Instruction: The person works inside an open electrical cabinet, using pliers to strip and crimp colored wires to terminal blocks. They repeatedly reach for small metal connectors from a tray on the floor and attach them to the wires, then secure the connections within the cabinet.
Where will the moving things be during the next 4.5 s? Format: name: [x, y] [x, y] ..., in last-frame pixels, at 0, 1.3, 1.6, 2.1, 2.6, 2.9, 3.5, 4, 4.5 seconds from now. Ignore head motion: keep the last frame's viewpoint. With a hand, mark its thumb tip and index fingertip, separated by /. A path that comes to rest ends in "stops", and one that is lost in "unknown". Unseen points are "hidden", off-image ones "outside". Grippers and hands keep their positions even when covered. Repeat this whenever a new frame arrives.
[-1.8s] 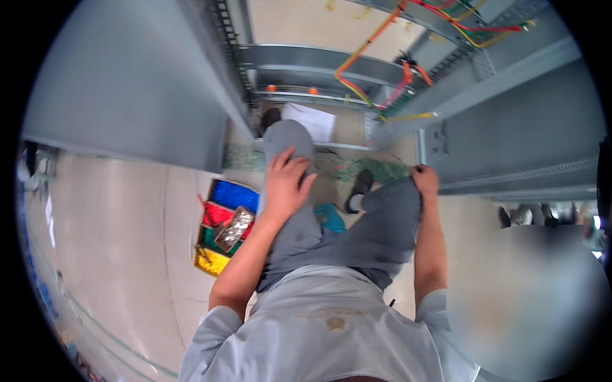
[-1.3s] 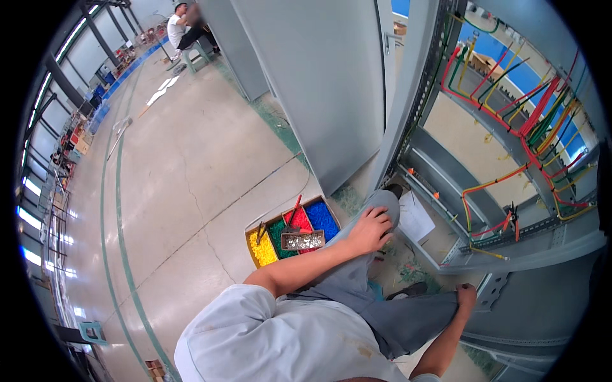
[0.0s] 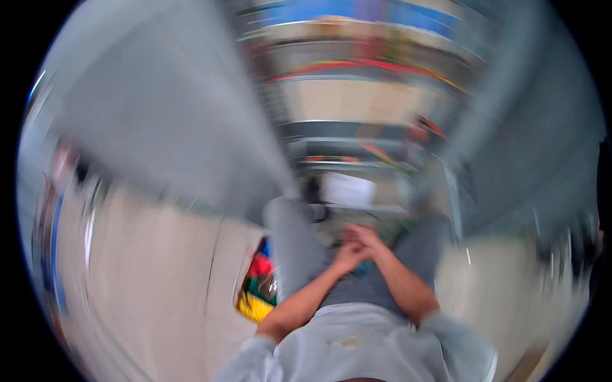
red and black needle-nose pliers: hidden [432, 282] [432, 282] [432, 282] [430, 284] [432, 281] [461, 277] [453, 229] [457, 223]
left hand: [370, 248]/[366, 250] [338, 234]/[344, 234] [347, 231]/[348, 229] [327, 185]/[319, 172] [326, 186]/[317, 174] [324, 188]/[318, 176] [353, 271]/[338, 272] [365, 269]/[356, 266] [366, 242]/[360, 237]
right hand: [347, 221]/[343, 227] [317, 214]/[319, 213] [360, 225]/[360, 223] [431, 292]/[430, 293] [419, 288]/[419, 288] [420, 286]/[420, 286] [456, 285]/[453, 291] [448, 233]/[454, 228] [455, 224]/[456, 220]

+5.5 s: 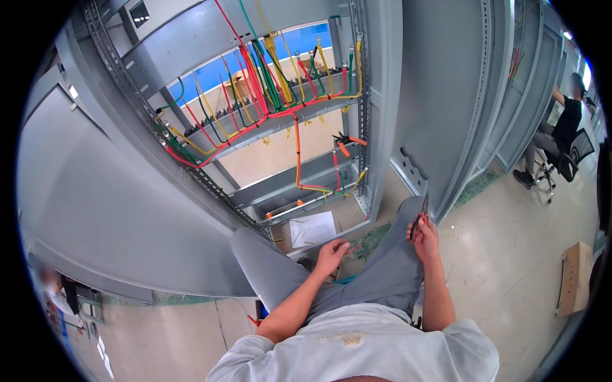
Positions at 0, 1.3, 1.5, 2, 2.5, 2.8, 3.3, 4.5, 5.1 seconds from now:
red and black needle-nose pliers: [421, 219] [422, 227] [417, 225] [406, 218] [315, 98] [308, 85] [309, 84] [325, 82] [322, 80]
yellow wire with stripped end: [299, 83] [298, 85] [299, 86] [297, 84] [301, 87] [301, 91] [300, 89] [311, 82] [315, 85]
left hand: [346, 245]/[347, 243] [288, 64]/[294, 65] [287, 65]/[297, 65] [287, 63]/[297, 64] [289, 64]/[302, 62] [289, 65]/[302, 61] [288, 62]/[301, 60] [297, 67]/[310, 55] [301, 69]/[313, 58]
right hand: [422, 219]/[418, 216] [423, 226]/[419, 223] [419, 224]/[415, 222] [407, 217]/[403, 216] [312, 102]/[310, 103] [303, 88]/[301, 90] [307, 83]/[300, 89] [316, 76]/[297, 90] [305, 78]/[296, 91]

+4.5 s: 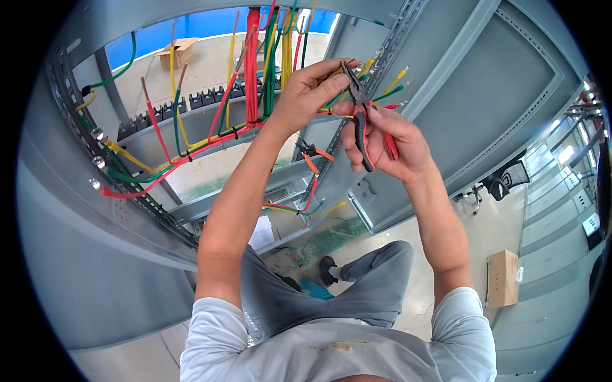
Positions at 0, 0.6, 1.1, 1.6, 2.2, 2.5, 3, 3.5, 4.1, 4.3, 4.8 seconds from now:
red and black needle-nose pliers: [364, 108] [364, 105] [369, 100] [356, 99] [352, 103] [352, 104] [347, 109] [345, 110] [341, 115] [339, 115] [344, 114]
yellow wire with stripped end: [336, 96] [337, 100] [345, 99] [336, 95] [336, 99] [324, 92] [320, 86] [320, 87] [317, 81] stops
left hand: [344, 77]/[356, 64] [346, 80]/[356, 69] [347, 81]/[354, 67] [340, 82]/[349, 64] [335, 84]/[344, 63] [326, 80]/[343, 65] [326, 79]/[337, 71] [326, 80]/[336, 71] [327, 81]/[332, 70] [325, 81]/[330, 71] [321, 81]/[332, 73]
right hand: [379, 107]/[338, 111] [369, 106]/[338, 114] [364, 110]/[370, 102] [358, 113]/[364, 94] [353, 118]/[360, 98] [350, 116]/[356, 113] [343, 121]/[349, 122] [338, 123]/[340, 123] [327, 123]/[333, 141] [328, 123]/[331, 143] [338, 124]/[335, 137]

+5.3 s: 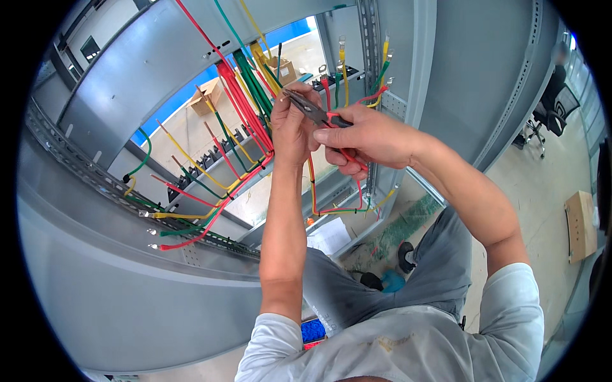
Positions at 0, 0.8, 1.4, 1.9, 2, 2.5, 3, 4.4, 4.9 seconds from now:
red and black needle-nose pliers: [325, 119] [341, 66] [338, 67] [336, 61] [338, 60] [329, 79] [301, 113] [319, 84] [351, 136]
yellow wire with stripped end: [290, 100] [305, 65] [304, 68] [305, 64] [307, 63] [296, 71] [279, 89] [308, 110] [304, 99]
left hand: [301, 101]/[307, 88] [313, 64]/[320, 58] [311, 66]/[317, 52] [310, 61]/[316, 48] [312, 61]/[319, 50] [300, 72]/[308, 65] [282, 91]/[290, 78] [293, 73]/[297, 60] [284, 65]/[289, 56]
right hand: [319, 136]/[333, 150] [372, 83]/[369, 67] [369, 80]/[358, 52] [367, 76]/[346, 47] [368, 75]/[358, 54] [337, 103]/[347, 95] [295, 133]/[309, 140] [309, 104]/[324, 113] [346, 144]/[350, 152]

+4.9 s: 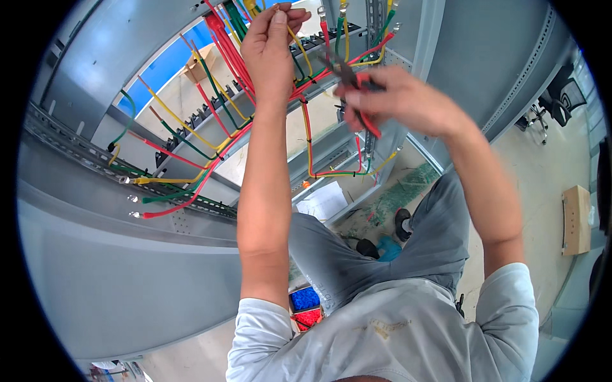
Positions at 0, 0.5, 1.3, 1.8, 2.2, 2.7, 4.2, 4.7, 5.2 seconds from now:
red and black needle-nose pliers: [354, 88] [387, 166] [355, 23] [322, 12] [325, 8] outside [433, 196] stops
yellow wire with stripped end: [301, 49] [300, 47] [309, 61] [308, 59] [300, 32] [304, 20] [296, 50] [305, 47] [304, 47]
left hand: [280, 13]/[286, 5] [277, 9]/[281, 6] [297, 32]/[303, 25] [301, 30]/[309, 21] [308, 25]/[309, 20] [303, 19]/[311, 12] [285, 31]/[280, 11] [301, 17]/[300, 3] [297, 8]/[302, 5]
right hand: [348, 95]/[352, 106] [386, 176]/[376, 173] [384, 42]/[371, 19] [361, 5]/outside [352, 2]/outside outside [428, 199]/[423, 195] stops

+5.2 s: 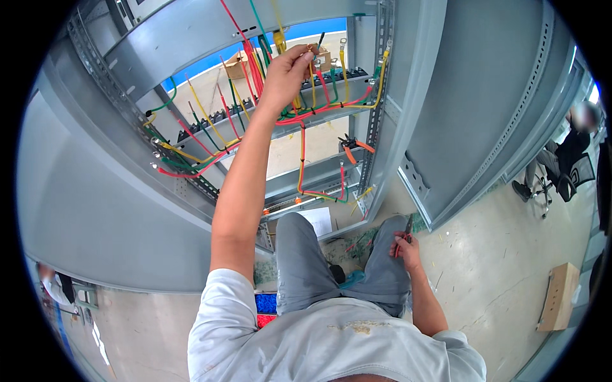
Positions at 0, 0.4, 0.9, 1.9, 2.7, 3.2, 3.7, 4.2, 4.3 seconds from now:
red and black needle-nose pliers: [404, 237] [405, 239] [389, 206] [310, 94] [313, 93] [310, 100] [310, 98] [340, 93] [340, 96]
yellow wire with stripped end: [313, 84] [301, 58] stops
green wire with stripped end: hidden [302, 95] [299, 95] [299, 66] [299, 69] [300, 97] [302, 75] [315, 76] [314, 78]
left hand: [310, 54]/[317, 51] [295, 76]/[291, 65] [282, 69]/[286, 61] [295, 65]/[303, 56] [297, 67]/[305, 59] [296, 72]/[307, 63] [302, 83]/[314, 68] [324, 88]/[326, 70] [324, 88]/[326, 70]
right hand: [398, 238]/[396, 234] [399, 244]/[399, 234] [384, 216]/[388, 208] [307, 93]/[295, 114] [310, 89]/[296, 106] [307, 96]/[295, 115] [311, 99]/[307, 120] [335, 105]/[349, 102] [336, 107]/[349, 104]

